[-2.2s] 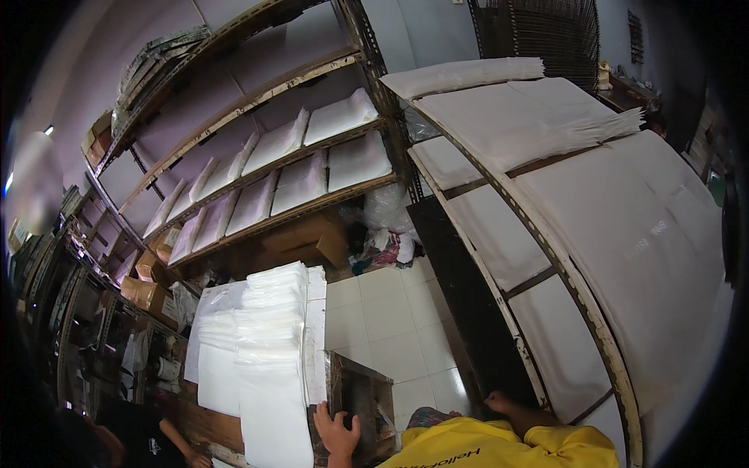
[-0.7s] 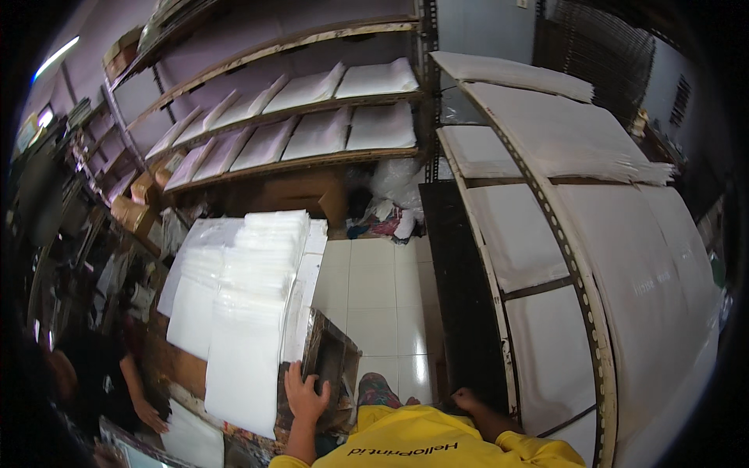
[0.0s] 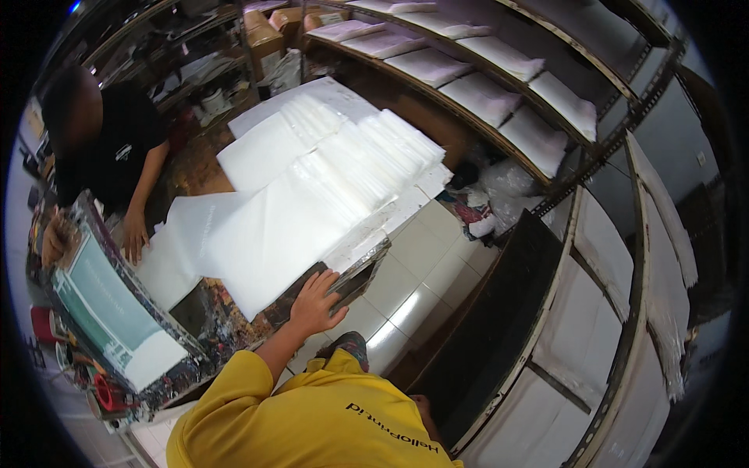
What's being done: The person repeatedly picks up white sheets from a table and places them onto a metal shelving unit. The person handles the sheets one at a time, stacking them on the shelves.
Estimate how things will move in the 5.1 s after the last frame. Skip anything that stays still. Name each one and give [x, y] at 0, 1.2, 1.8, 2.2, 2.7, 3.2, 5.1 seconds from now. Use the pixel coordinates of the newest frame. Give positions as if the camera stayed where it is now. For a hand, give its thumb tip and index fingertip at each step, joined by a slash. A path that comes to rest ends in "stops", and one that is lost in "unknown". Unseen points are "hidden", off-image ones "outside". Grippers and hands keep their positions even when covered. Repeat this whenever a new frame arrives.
white translucent printed sheet: [213, 234] [297, 242] [451, 291] [652, 395] [607, 457] [602, 465] hidden
left hand: [343, 308]/[336, 299] [303, 257]/[302, 252] [401, 347]/[412, 336] [365, 452]/outside unknown
right hand: [409, 396]/[409, 397] [354, 292]/[366, 268] [487, 244]/[487, 238] unknown

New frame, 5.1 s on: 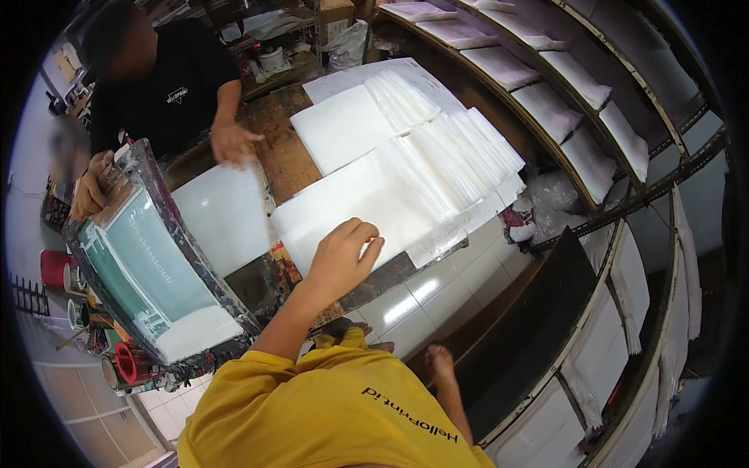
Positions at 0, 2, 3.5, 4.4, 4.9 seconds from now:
white translucent printed sheet: hidden hidden [239, 225] [281, 210] [473, 257]
left hand: [383, 244]/[379, 238] [451, 334]/[453, 329] [441, 352]/[442, 344] [336, 236]/[331, 224] [463, 278]/[474, 270]

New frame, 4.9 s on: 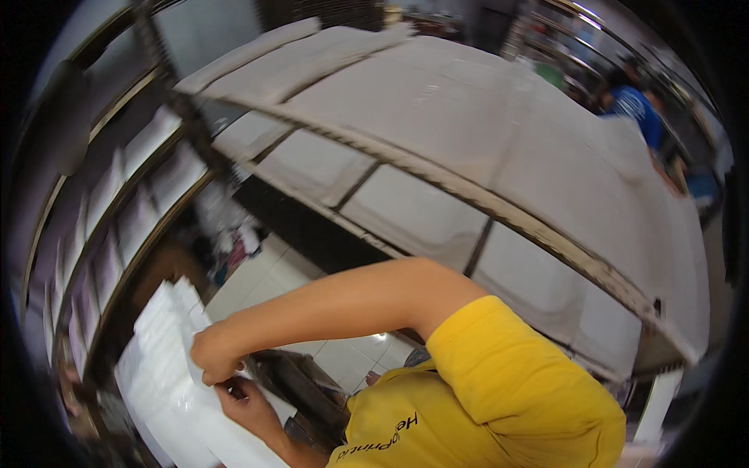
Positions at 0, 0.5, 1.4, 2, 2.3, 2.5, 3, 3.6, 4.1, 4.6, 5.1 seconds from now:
white translucent printed sheet: [217, 374] [417, 136] [583, 200] [566, 189] stops
left hand: [237, 379]/[229, 369] [244, 347]/[231, 325] [379, 310]/[375, 307] [349, 324]/[345, 319] [325, 339]/[318, 334] [285, 377]/[278, 375] [281, 403]/[277, 403] [272, 391]/[269, 391] [278, 393]/[276, 393] [285, 385]/[285, 386] [255, 412]/[255, 412]
right hand: [218, 387]/[231, 372] [412, 50]/[401, 48] [667, 223]/[666, 215] [646, 131]/[643, 117] [316, 144]/[261, 111] [139, 322]/[100, 275] [319, 336]/[321, 336] [429, 341]/[433, 342] [401, 349]/[404, 346] [387, 334]/[389, 330] [366, 328]/[369, 327]

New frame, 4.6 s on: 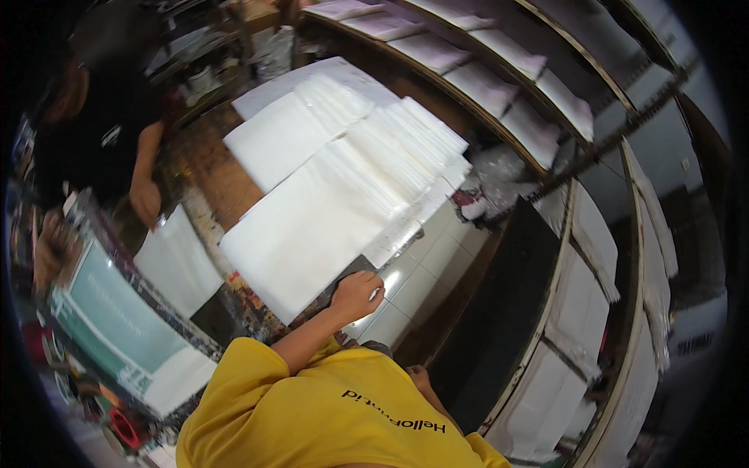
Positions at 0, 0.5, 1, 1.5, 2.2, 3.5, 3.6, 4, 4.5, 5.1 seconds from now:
white translucent printed sheet: [179, 260] [179, 260] [237, 242] [383, 278] [525, 372] hidden hidden hidden hidden hidden
white translucent printed sheet: hidden hidden [210, 295] [210, 295] [210, 295] [210, 295] [210, 295] [210, 295] [210, 295] [240, 245]
left hand: [380, 290]/[378, 289] [364, 269]/[362, 269] [310, 244]/[296, 233] [387, 292]/[381, 283] [464, 406]/[463, 385] [394, 438]/[390, 434] [391, 437]/[389, 434] [392, 430]/[388, 427] [390, 379]/[389, 373] [308, 251]/[302, 240]
right hand: [406, 369]/[408, 368] [412, 348]/[412, 349] [406, 373]/[403, 377] [406, 304]/[405, 286] [577, 335]/[578, 330] unknown

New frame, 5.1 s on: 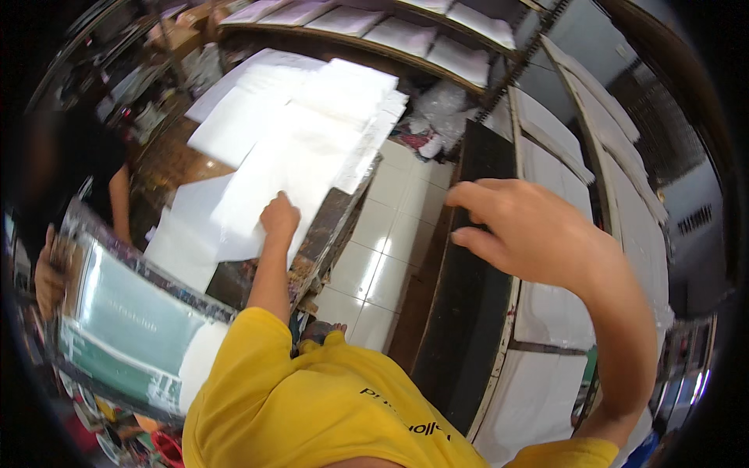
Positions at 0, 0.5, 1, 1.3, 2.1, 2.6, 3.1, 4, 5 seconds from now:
white translucent printed sheet: [228, 216] [440, 210] [625, 442] outside outside stops
white translucent printed sheet: [178, 255] [178, 255] [178, 255] [178, 255] [178, 255] [178, 255] [178, 255] [178, 255] [298, 191]
left hand: [289, 208]/[282, 201] [437, 221]/[443, 211] [490, 269]/[490, 264] [439, 324]/[436, 322] [429, 348]/[426, 346] [428, 327]/[425, 321] [351, 252]/[347, 249] [297, 185]/[288, 192] [357, 233]/[352, 228]
right hand: [472, 232]/[465, 203] [454, 222]/[459, 230] unknown

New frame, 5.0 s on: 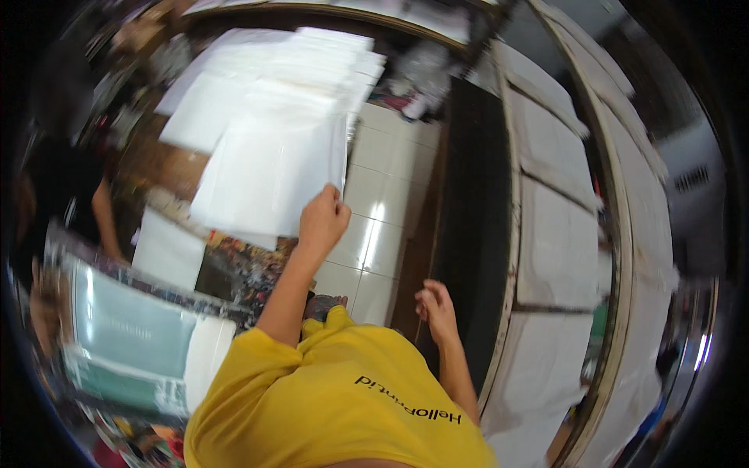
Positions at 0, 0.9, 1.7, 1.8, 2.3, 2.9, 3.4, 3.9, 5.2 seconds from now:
white translucent printed sheet: [272, 170] [487, 327] [534, 445] [535, 446] [535, 446] hidden hidden hidden hidden
white translucent printed sheet: [167, 249] [167, 249] [167, 249] [167, 249] [167, 249] [167, 249] [167, 249] [228, 200] [459, 302]
left hand: [339, 205]/[334, 200] [468, 384]/[475, 376] [329, 374]/[328, 368] [333, 374]/[332, 370] [329, 373]/[327, 369] [361, 346]/[358, 340] [329, 250]/[325, 246] [281, 167]/[267, 173] [444, 363]/[436, 357]
right hand: [424, 293]/[424, 284] [486, 363]/[487, 354] outside outside outside [573, 420]/[572, 416] [492, 330]/[491, 324] [447, 311]/[445, 307] [469, 336]/[469, 325]

